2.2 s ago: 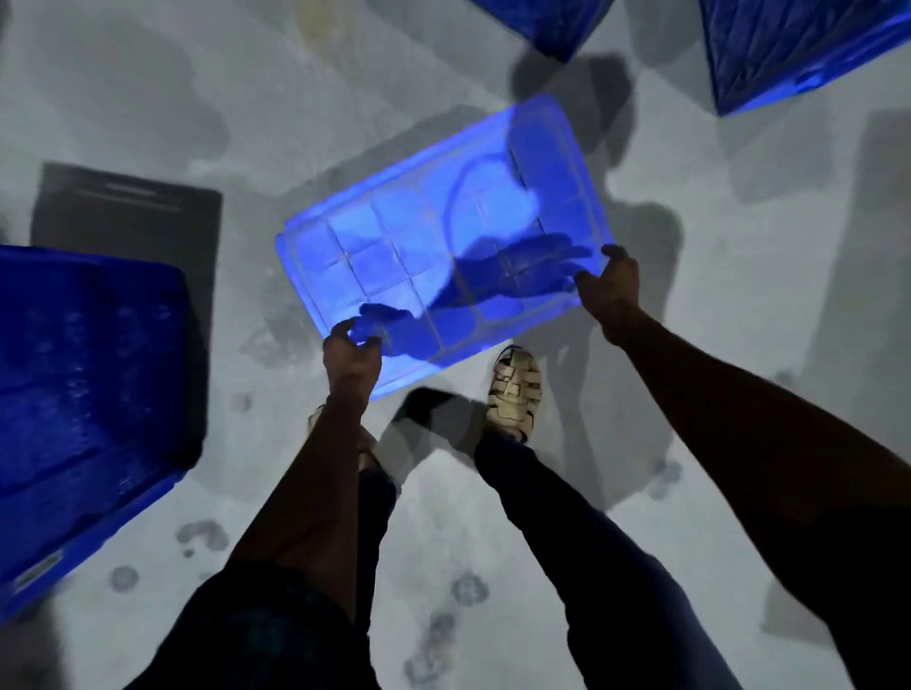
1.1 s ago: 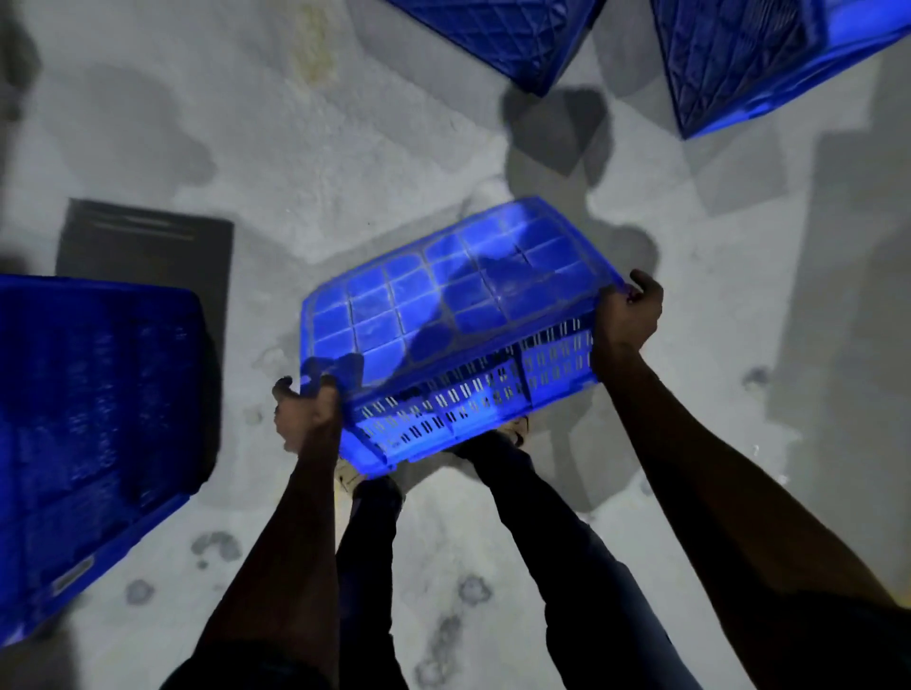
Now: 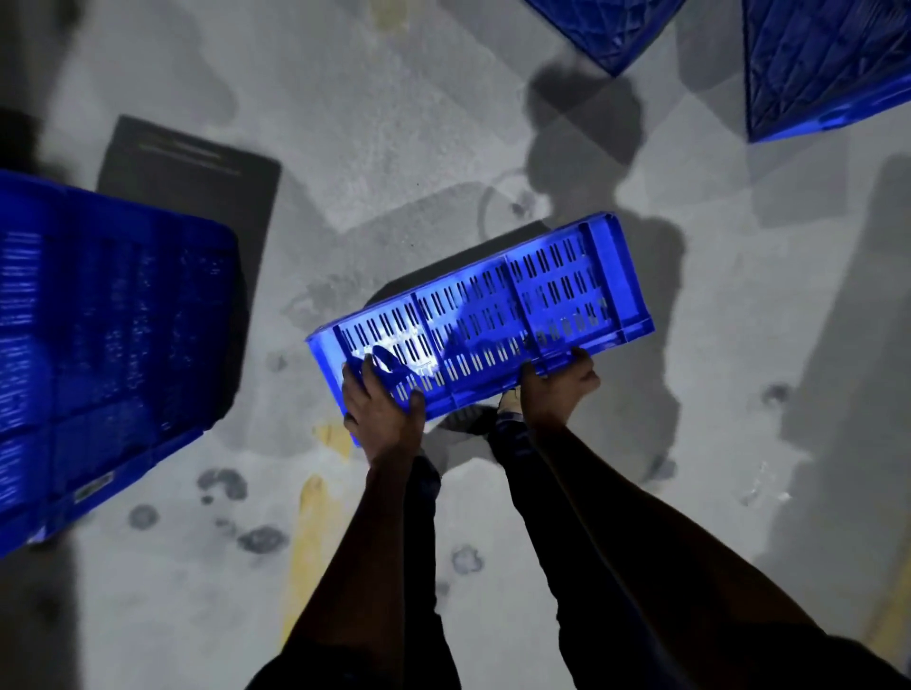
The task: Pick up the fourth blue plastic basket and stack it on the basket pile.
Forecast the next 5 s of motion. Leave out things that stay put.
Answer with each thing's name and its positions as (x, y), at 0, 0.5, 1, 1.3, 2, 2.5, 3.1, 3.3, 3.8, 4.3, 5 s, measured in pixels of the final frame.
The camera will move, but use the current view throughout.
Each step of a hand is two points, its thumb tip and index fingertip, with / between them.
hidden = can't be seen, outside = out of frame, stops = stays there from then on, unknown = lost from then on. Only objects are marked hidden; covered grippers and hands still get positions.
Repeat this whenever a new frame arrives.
blue plastic basket with solid bottom: (481, 320) (450, 249) (434, 229) (432, 232) (436, 260) (438, 266) (357, 318) (274, 392) outside hidden hidden
left hand: (422, 393)/(370, 363) (392, 367)/(340, 326) (346, 292)/(282, 289) (338, 267)/(304, 276) (357, 295)/(303, 293) (350, 301)/(315, 307) (209, 409)/(189, 428) (25, 522)/(45, 530) outside unknown
right hand: (525, 361)/(563, 353) (503, 269)/(529, 244) (450, 134)/(474, 132) (449, 130)/(468, 123) (542, 248)/(555, 229) (556, 246)/(577, 244) (588, 238)/(598, 233) (602, 277)/(606, 266) unknown

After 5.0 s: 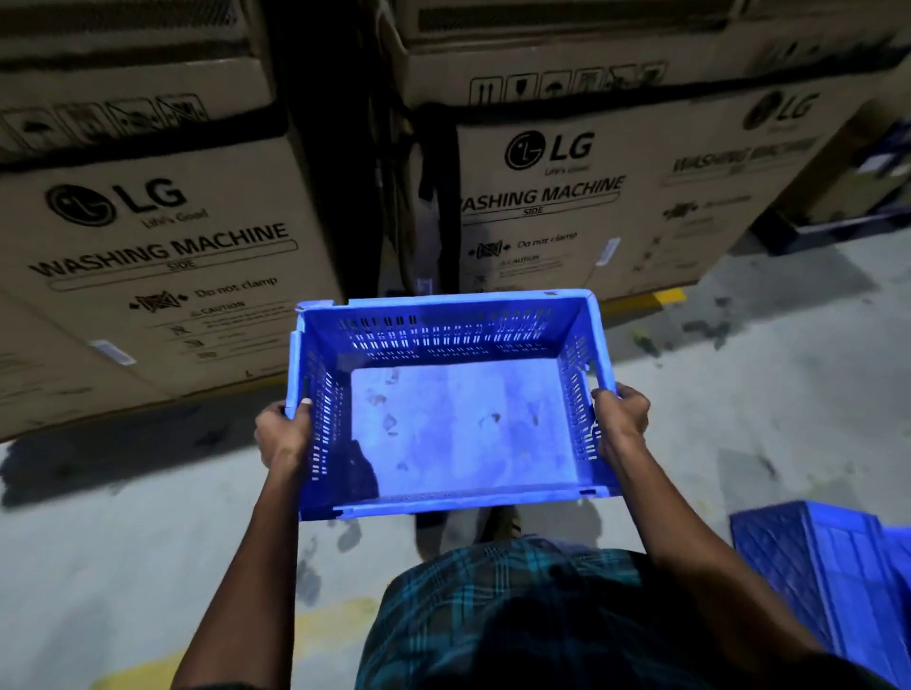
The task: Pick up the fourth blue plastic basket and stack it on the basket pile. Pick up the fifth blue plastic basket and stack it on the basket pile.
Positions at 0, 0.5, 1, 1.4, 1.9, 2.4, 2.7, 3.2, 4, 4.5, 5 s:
blue plastic basket with solid bottom: (455, 405) (451, 390) (450, 386) (458, 396) (453, 393) (447, 389) (446, 383) (455, 379) (420, 355) stops
left hand: (307, 396)/(301, 404) (340, 372)/(341, 389) (345, 362)/(348, 371) (350, 367)/(351, 373) (346, 369)/(344, 378) (342, 366)/(337, 381) (350, 389)/(334, 384) (430, 428)/(426, 409) (592, 473)/(586, 456) (842, 626)/(844, 622) outside
right hand: (597, 393)/(596, 392) (583, 329)/(581, 339) (562, 325)/(567, 326) (571, 327)/(573, 325) (563, 334)/(567, 326) (548, 344)/(575, 321) (561, 352)/(578, 325) (546, 417)/(539, 397) (683, 532)/(690, 508) outside outside

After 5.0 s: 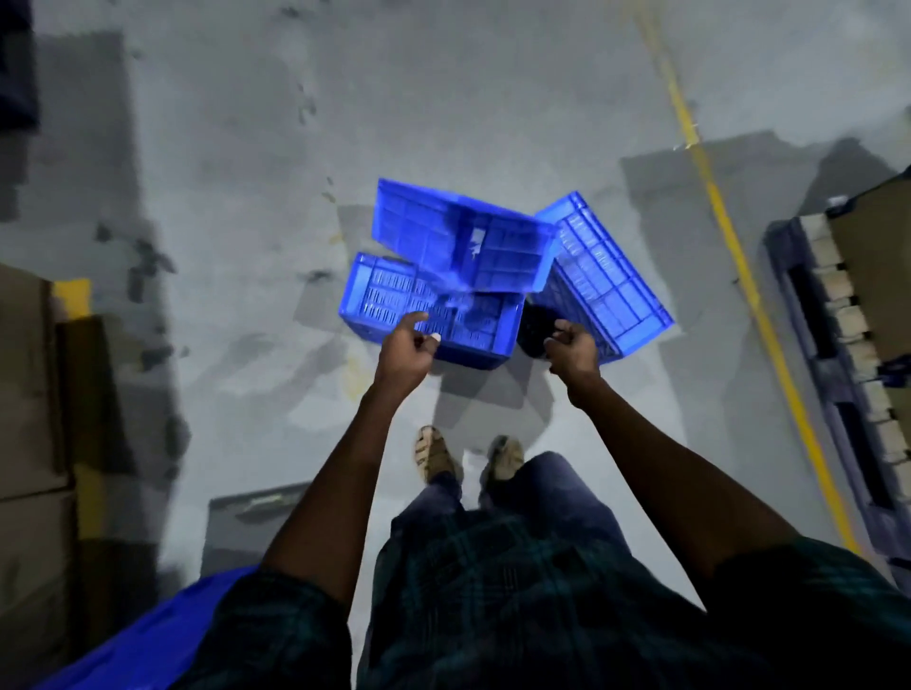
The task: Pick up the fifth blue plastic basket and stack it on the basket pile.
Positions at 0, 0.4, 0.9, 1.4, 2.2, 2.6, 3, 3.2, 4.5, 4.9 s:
blue plastic basket with slotted bottom: (464, 239) (473, 227) (462, 241) (470, 245) (490, 258) (442, 270) (411, 270) (410, 277) (313, 673) outside
left hand: (435, 335)/(429, 318) (479, 224)/(468, 208) (485, 227)/(479, 216) (472, 225)/(466, 218) (445, 204)/(439, 209) (360, 260)/(327, 256) (270, 269)/(238, 278) (260, 281)/(253, 306) outside outside
right hand: (547, 339)/(553, 325) (554, 230)/(556, 227) (527, 215)/(524, 222) (515, 216)/(515, 219) (552, 200)/(580, 219) (539, 208)/(560, 202) (538, 219)/(554, 196) (532, 216)/(544, 192) (376, 549)/(343, 526) outside

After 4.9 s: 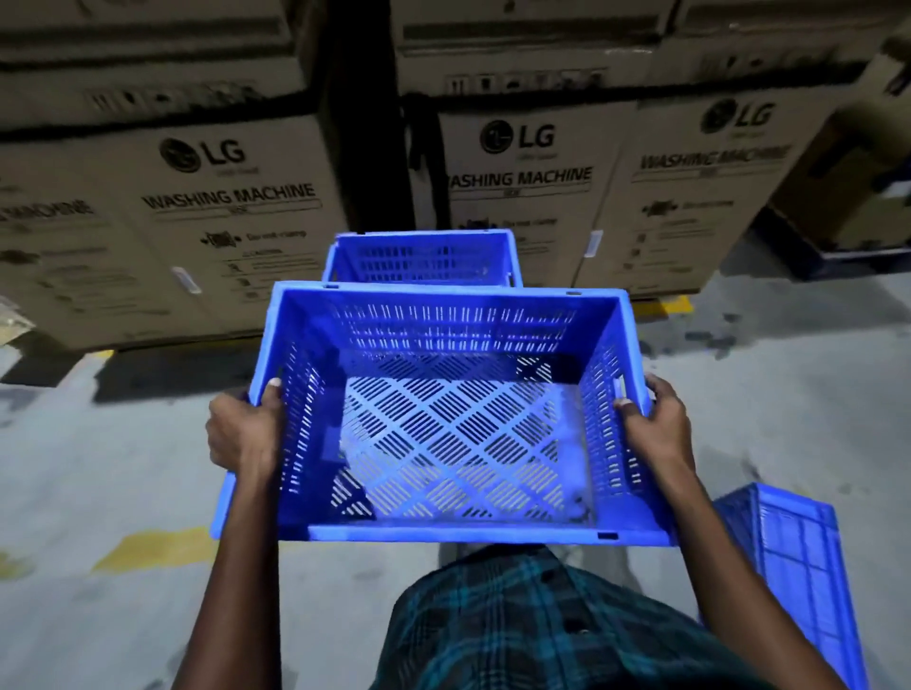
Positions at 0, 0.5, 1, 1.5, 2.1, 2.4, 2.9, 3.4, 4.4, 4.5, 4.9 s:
blue plastic basket with slotted bottom: (448, 415) (422, 313) (415, 233) (415, 211) (422, 217) (423, 221) (422, 218) (420, 220) (417, 223) stops
left hand: (272, 379)/(253, 399) (268, 293)/(261, 315) (286, 217)/(279, 240) (310, 190)/(304, 209) (316, 200)/(312, 215) (316, 206)/(312, 222) (318, 200)/(315, 219) (312, 199)/(309, 217) (311, 205)/(306, 220) stops
right hand: (626, 402)/(638, 382) (571, 280)/(583, 263) (542, 211)/(549, 193) (525, 196)/(533, 184) (525, 200)/(534, 189) (526, 205)/(533, 195) (529, 204)/(537, 183) (521, 207)/(523, 197) (522, 214)/(527, 202) (521, 214)/(525, 201) (516, 216)/(532, 197)

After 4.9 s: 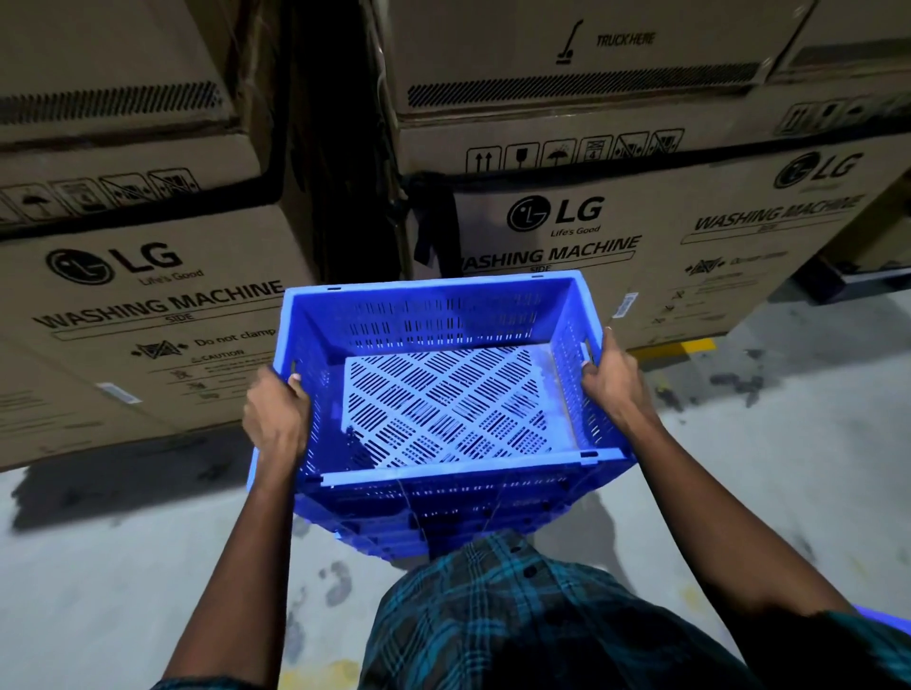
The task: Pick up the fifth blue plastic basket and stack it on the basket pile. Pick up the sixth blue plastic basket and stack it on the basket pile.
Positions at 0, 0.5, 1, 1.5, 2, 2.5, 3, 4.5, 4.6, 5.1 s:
blue plastic basket with slotted bottom: (441, 384) (439, 385) (441, 386) (443, 385) (402, 388) stops
left hand: (291, 377)/(277, 386) (302, 386)/(270, 377) (436, 459)/(423, 433) (451, 472)/(435, 446) (595, 505)/(593, 486) outside outside outside outside outside
right hand: (590, 364)/(607, 332) (584, 385)/(615, 350) (542, 475)/(555, 439) (566, 467)/(566, 433) (690, 547)/(691, 509) outside outside outside outside outside

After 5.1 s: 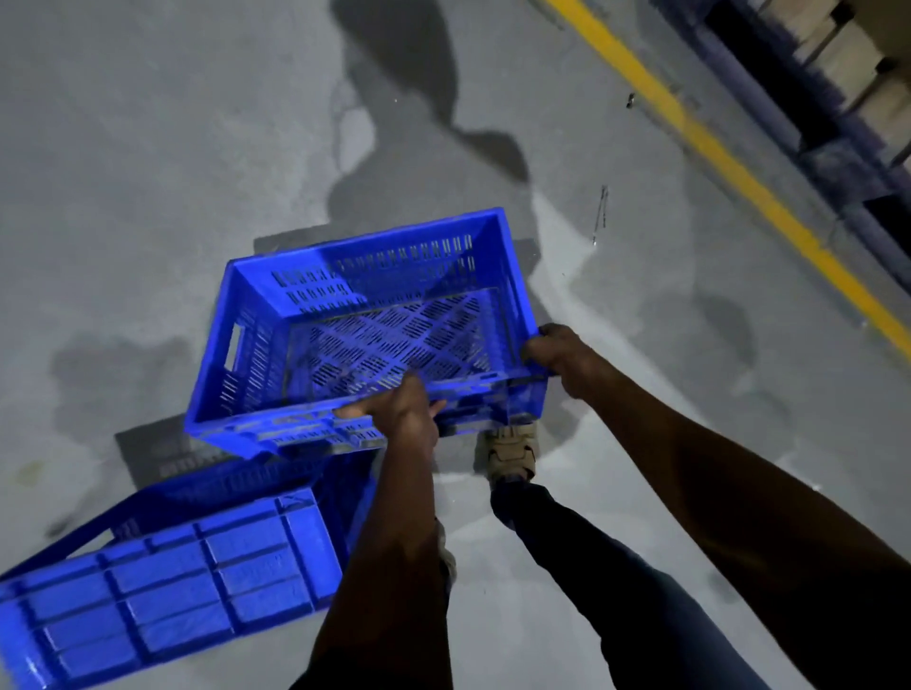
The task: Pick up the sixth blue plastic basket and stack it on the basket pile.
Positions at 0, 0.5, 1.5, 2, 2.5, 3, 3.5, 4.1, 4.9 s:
blue plastic basket with slotted bottom: (370, 339) (381, 342) (424, 366) (356, 463) (305, 509) (251, 575) outside outside outside
left hand: (411, 371)/(365, 400) (387, 407)/(323, 429) (254, 600)/(189, 625) outside outside unknown
right hand: (515, 358)/(525, 352) (498, 289)/(523, 320) (634, 553)/(703, 607) unknown

